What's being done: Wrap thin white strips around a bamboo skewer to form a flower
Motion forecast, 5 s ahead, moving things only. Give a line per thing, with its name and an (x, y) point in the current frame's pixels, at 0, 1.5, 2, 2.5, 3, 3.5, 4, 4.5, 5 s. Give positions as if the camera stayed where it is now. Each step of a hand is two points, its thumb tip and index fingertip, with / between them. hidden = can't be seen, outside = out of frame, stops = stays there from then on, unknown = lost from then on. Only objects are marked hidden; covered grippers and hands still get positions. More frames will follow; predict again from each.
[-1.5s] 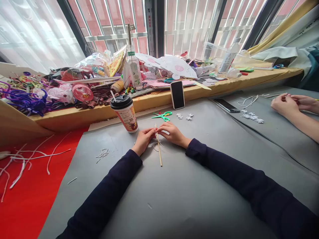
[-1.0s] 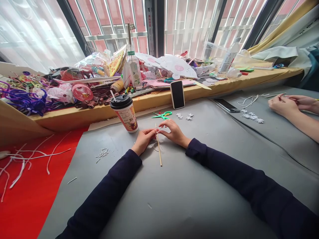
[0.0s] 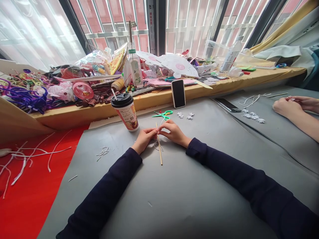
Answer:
left hand: (158, 131)/(160, 132) (157, 129)/(158, 126) (157, 130)/(158, 128) (157, 130)/(159, 128) (158, 131)/(160, 129) (158, 130)/(158, 127) stops
right hand: (159, 133)/(159, 131) (161, 128)/(160, 127) stops

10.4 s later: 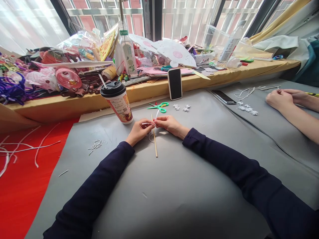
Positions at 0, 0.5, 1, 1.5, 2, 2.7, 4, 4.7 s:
left hand: (155, 126)/(155, 125) (156, 127)/(156, 126) (155, 126)/(154, 128) (155, 126)/(153, 126) (154, 127)/(152, 128) (154, 125)/(153, 120) stops

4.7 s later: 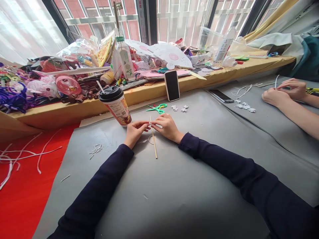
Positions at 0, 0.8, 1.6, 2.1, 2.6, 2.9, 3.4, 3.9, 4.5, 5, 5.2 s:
left hand: (149, 124)/(150, 123) (148, 124)/(150, 122) (148, 123)/(149, 120) (147, 123)/(148, 122) (146, 118)/(149, 114) (146, 118)/(148, 115) (147, 119)/(150, 117) (148, 120)/(152, 119) (147, 119)/(150, 119) (150, 120)/(152, 115) (151, 121)/(152, 117)
right hand: (153, 126)/(150, 124) (153, 125)/(150, 124) (153, 125)/(151, 124) (153, 125)/(151, 126) (153, 122)/(149, 124) (152, 123)/(149, 126) (151, 125)/(149, 129) (151, 126)/(150, 131) (152, 123)/(147, 127) (153, 123)/(149, 124) (155, 123)/(153, 121)

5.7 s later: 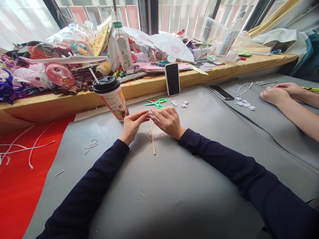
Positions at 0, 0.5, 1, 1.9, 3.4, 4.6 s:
thin white strip piece: (150, 113) (150, 115) (150, 116) (149, 120) (152, 120) (151, 127)
left hand: (148, 115)/(149, 111) (148, 115)/(149, 109) (147, 114)/(147, 110) (147, 117)/(148, 117) (152, 122)/(154, 124) (152, 126)/(151, 130)
right hand: (155, 120)/(150, 110) (154, 116)/(149, 120) (154, 117)/(150, 121) (152, 121)/(148, 125) (156, 121)/(152, 118) (153, 126)/(153, 127)

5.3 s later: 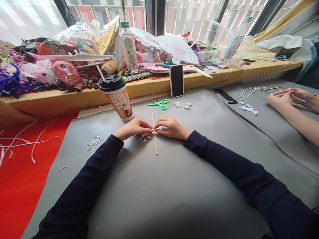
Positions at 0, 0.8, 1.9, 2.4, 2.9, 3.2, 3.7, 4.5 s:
thin white strip piece: (154, 131) (152, 133) (149, 143) (148, 145) (147, 146) (147, 146) (147, 126) (157, 127)
bamboo skewer: (155, 135) (155, 135) (155, 135) (155, 135) (151, 142) (161, 140) (167, 141) (167, 141)
left hand: (154, 131)/(154, 132) (153, 133)/(153, 133) (149, 146)/(152, 147) (149, 147)/(151, 148) (149, 147)/(150, 148) (147, 147)/(149, 148) (145, 125)/(146, 124) (158, 130)/(161, 136)
right hand: (156, 131)/(156, 131) (156, 134)/(155, 133) (154, 140)/(151, 140) (153, 146)/(151, 148) (155, 146)/(150, 150) (158, 134)/(152, 140) (151, 128)/(147, 123) (158, 121)/(156, 124)

